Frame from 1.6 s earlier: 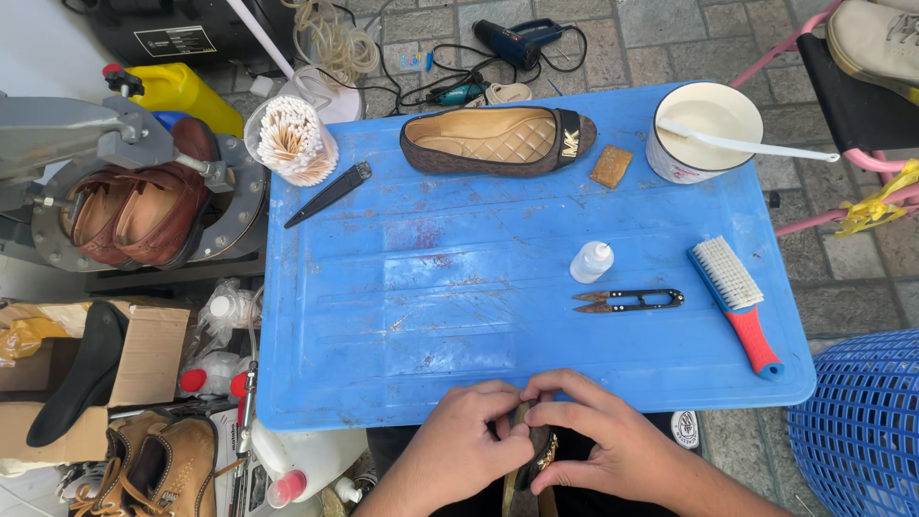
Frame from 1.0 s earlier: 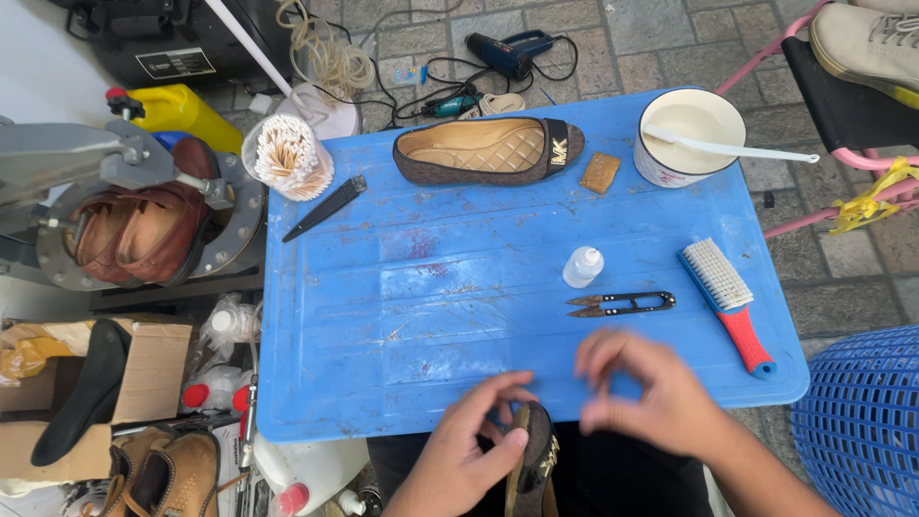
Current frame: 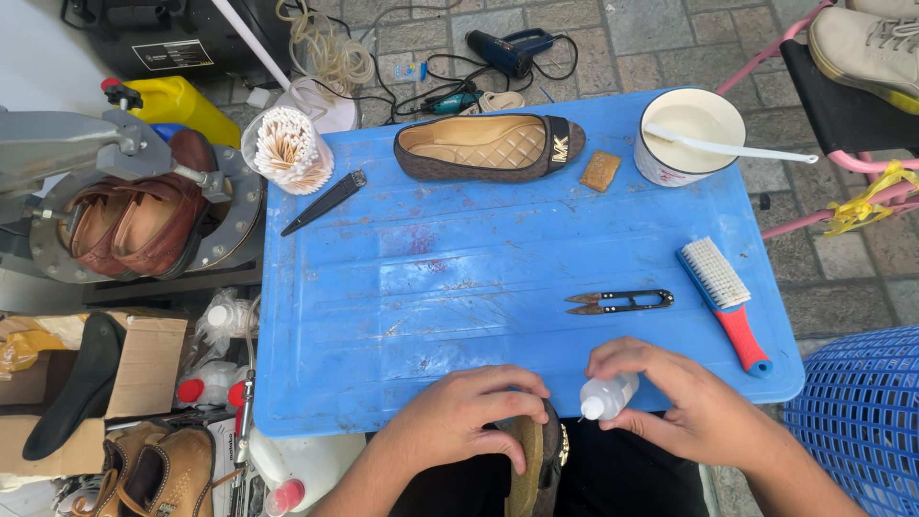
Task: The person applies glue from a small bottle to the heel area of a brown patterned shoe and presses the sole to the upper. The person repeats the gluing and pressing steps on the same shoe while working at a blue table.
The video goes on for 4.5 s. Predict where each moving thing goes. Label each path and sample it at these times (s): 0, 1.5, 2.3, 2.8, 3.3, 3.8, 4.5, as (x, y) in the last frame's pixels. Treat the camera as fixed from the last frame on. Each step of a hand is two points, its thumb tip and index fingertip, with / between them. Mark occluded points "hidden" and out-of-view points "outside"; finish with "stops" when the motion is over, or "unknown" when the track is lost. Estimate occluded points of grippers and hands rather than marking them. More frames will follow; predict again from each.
small clear glue bottle: (607, 395) (605, 423) (621, 424) (626, 419) (612, 422) (611, 429) (614, 434)
left hand: (529, 471)/(542, 420) (537, 474)/(538, 422) (538, 470)/(559, 415) (542, 466)/(547, 421) (548, 466)/(548, 421) stops
right hand: (607, 428)/(594, 373) (625, 458)/(587, 408) (634, 449)/(605, 406) (631, 443)/(607, 402) (624, 449)/(595, 405) (629, 460)/(597, 410) (630, 462)/(598, 413)

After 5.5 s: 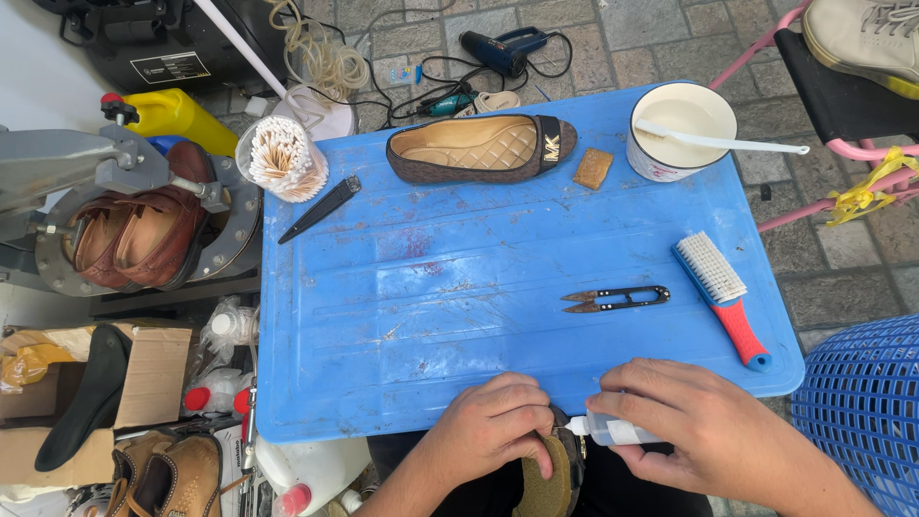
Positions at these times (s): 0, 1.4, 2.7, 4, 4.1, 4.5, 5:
brown patterned flat shoe: (550, 471) (536, 464) (524, 464) (520, 467) (517, 459) (508, 461) (519, 467)
small clear glue bottle: (613, 428) (612, 262) (599, 252) stops
left hand: (553, 465)/(543, 429) (535, 475)/(530, 416) (511, 439)/(504, 442) (508, 440)/(504, 455) (495, 428)/(496, 450) (495, 408)/(492, 433) (502, 434)/(497, 466)
right hand: (623, 455)/(594, 409) (604, 282)/(629, 222) (509, 488)/(506, 407) (502, 501)/(504, 403) (494, 498)/(503, 396) (494, 507)/(496, 394) (501, 516)/(507, 415)

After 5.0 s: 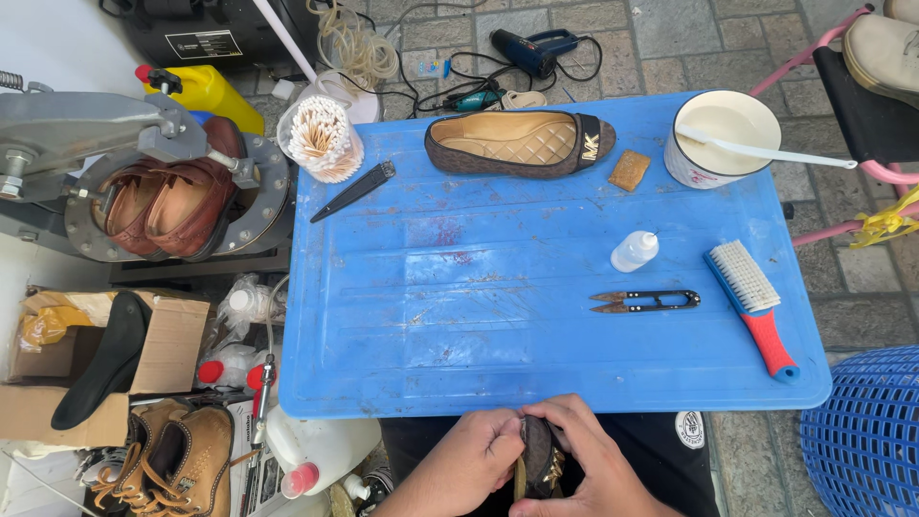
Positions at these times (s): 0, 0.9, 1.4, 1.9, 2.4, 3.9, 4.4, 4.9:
brown patterned flat shoe: (537, 462) (538, 468) (544, 470) (503, 446) (462, 438) (445, 451) (456, 451) (462, 450)
small clear glue bottle: (633, 251) (633, 251) (633, 251) (633, 251) (633, 251) (493, 418) stops
left hand: (522, 428)/(514, 460) (528, 460)/(524, 431) (529, 455)/(531, 441) (518, 441)/(479, 444) (477, 438)/(447, 412) (453, 455)/(431, 463) (460, 454)/(441, 461) (463, 451)/(443, 461)
right hand: (517, 510)/(526, 411) (552, 452)/(510, 400) (560, 451)/(525, 407) (525, 472)/(504, 399) (472, 436)/(463, 407) (511, 443)/(484, 402) (517, 442)/(476, 404) (529, 439)/(480, 405)

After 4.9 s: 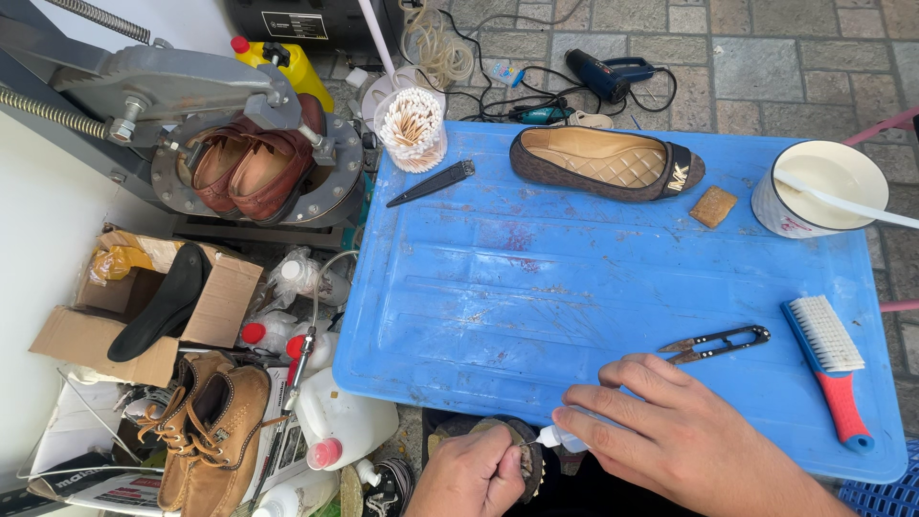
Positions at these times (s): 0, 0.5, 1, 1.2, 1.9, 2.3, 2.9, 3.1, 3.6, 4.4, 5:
brown patterned flat shoe: (517, 454) (520, 453) (521, 454) (522, 454) (524, 449) (524, 450) (526, 450) (527, 450) (531, 449) (563, 427) (622, 433)
small clear glue bottle: (573, 434) (574, 433) (577, 436) (578, 435) (571, 463) (569, 462) (572, 438) (573, 437) (622, 339) (646, 279) (646, 279)
left hand: (518, 455)/(496, 461) (520, 453)/(498, 462) (520, 450)/(498, 459) (521, 449)/(498, 459) (520, 442)/(502, 450) (520, 442)/(502, 450) (520, 443)/(502, 451) (521, 444)/(503, 452) (526, 440)/(503, 448) (541, 326)/(539, 363) (607, 401)/(613, 349)
right hand: (604, 456)/(562, 413) (608, 459)/(565, 411) (616, 463)/(570, 415) (617, 463)/(574, 413) (611, 496)/(566, 439) (607, 496)/(563, 443) (611, 478)/(569, 418) (613, 471)/(571, 416) (619, 367)/(615, 324) (581, 419)/(610, 322) (634, 412)/(589, 339)

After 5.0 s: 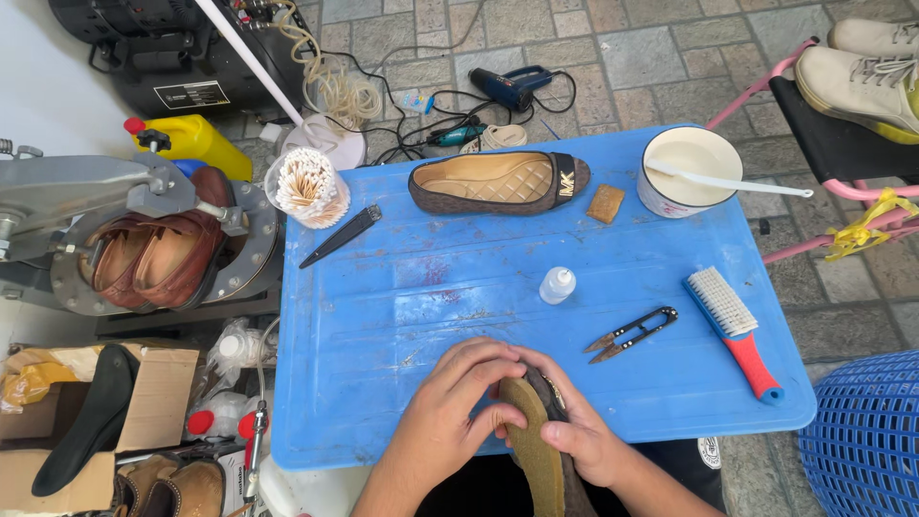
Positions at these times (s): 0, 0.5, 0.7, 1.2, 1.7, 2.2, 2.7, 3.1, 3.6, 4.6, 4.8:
brown patterned flat shoe: (543, 445) (546, 440) (547, 440) (546, 436) (542, 437) (549, 433) (514, 455) (458, 470) (477, 485) (477, 475) (472, 467)
left hand: (523, 417)/(517, 366) (530, 412)/(510, 389) (525, 403)/(512, 389) (531, 408)/(520, 363) (520, 405)/(503, 382) (534, 396)/(515, 383) (511, 426)/(483, 402) (472, 455)/(443, 466) (470, 465)/(462, 478) (492, 487)/outside (481, 469)/(481, 514)
right hand: (549, 422)/(510, 353) (550, 422)/(500, 365) (554, 417)/(505, 364) (552, 412)/(511, 354) (535, 409)/(491, 364) (549, 398)/(500, 363) (524, 480)/(520, 382) outside/(452, 422) outside/(454, 434) (500, 497)/(462, 442) (511, 462)/(497, 432)

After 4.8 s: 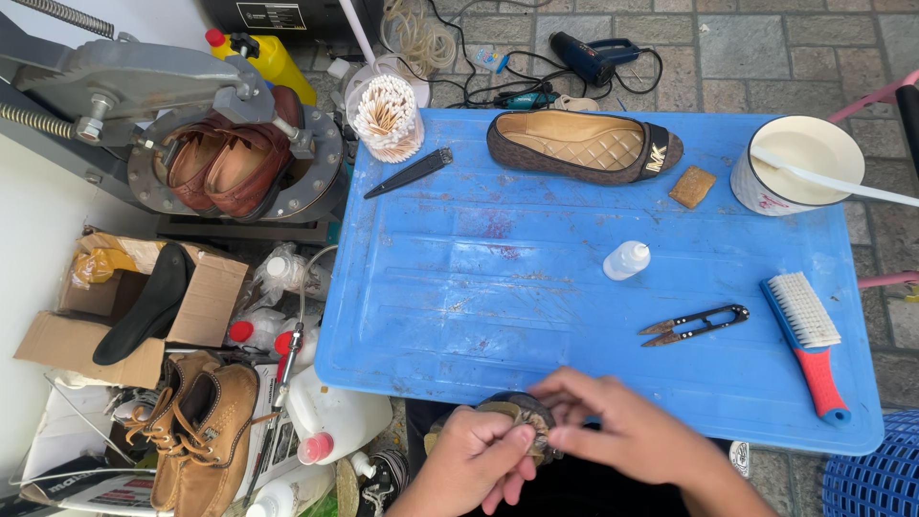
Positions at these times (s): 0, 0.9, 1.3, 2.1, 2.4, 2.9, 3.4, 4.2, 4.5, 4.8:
small clear glue bottle: (625, 261) (601, 319) (573, 396) (575, 412) (581, 425) (588, 427) (589, 412) (581, 406) (577, 406) (584, 420)
right hand: (558, 430)/(545, 400) (588, 346)/(583, 298) (582, 416)/(562, 374) (604, 431)/(562, 393) (612, 450)/(567, 408) (618, 463)/(567, 415) (601, 426)/(571, 400) (607, 439)/(563, 396) (609, 445)/(557, 400) (614, 456)/(561, 414)

